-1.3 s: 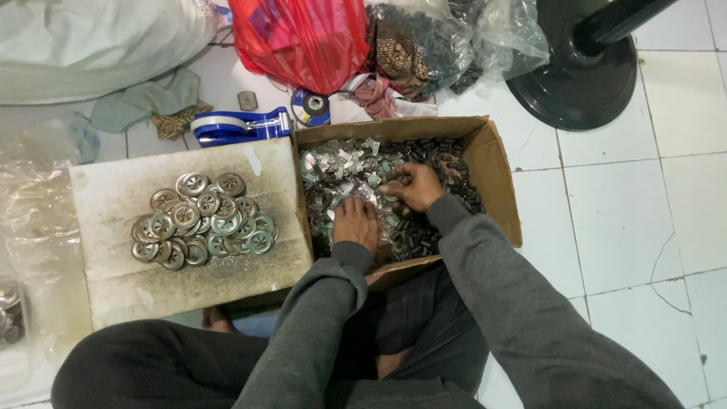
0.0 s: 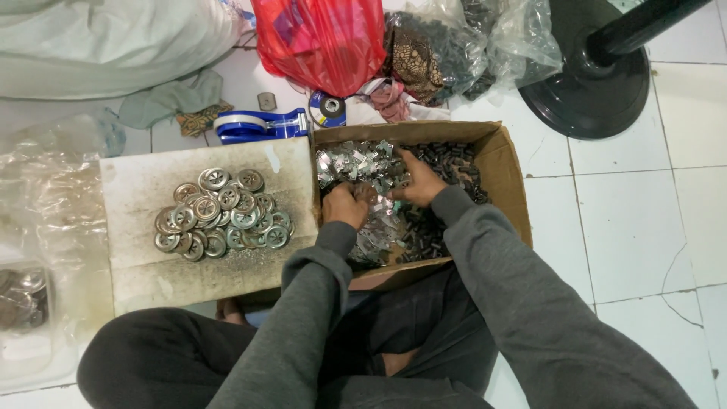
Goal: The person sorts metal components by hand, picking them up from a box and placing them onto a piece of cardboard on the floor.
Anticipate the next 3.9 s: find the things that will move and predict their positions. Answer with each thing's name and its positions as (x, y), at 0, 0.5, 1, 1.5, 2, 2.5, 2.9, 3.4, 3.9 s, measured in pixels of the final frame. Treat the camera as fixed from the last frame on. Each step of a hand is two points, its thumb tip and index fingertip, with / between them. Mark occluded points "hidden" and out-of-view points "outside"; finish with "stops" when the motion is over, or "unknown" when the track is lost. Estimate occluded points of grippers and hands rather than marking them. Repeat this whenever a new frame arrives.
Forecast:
round slotted metal disc: hidden hidden hidden (379, 203) (386, 185) (403, 214) (404, 222) (392, 212) (378, 200)
round slotted metal disc: hidden hidden hidden hidden (411, 244) (411, 244) (409, 246) (400, 238) (380, 207)
left hand: (361, 198)/(356, 192) (360, 209)/(347, 203) (364, 212)/(345, 203) (363, 216)/(342, 203) (364, 209)/(351, 199) (363, 200)/(357, 196) (367, 201)/(364, 192) stops
right hand: (383, 196)/(394, 148) (379, 206)/(387, 198) (388, 190)/(390, 187) (384, 193)/(384, 186) (382, 187)/(386, 179) (400, 234)/(396, 224) (404, 235)/(402, 229) (400, 252)/(397, 240) (377, 195)/(378, 186)

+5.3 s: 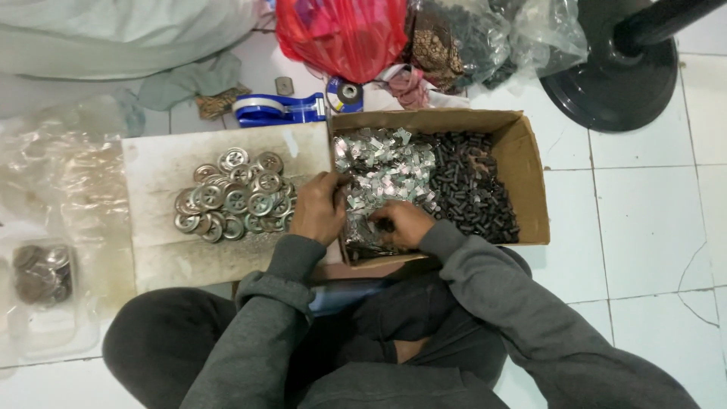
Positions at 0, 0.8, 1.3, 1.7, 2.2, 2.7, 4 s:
left hand: (340, 190)/(348, 183) (345, 182)/(348, 174) (344, 183)/(346, 176) (347, 183)/(350, 177) (379, 246)/(372, 244) (384, 255)/(377, 246) (372, 211)/(365, 183)
right hand: (380, 240)/(372, 220) (366, 253)/(366, 248) (356, 230)/(357, 225) (363, 199)/(369, 188) (393, 230)/(384, 234) (365, 212)/(355, 206) (371, 175)/(375, 181)

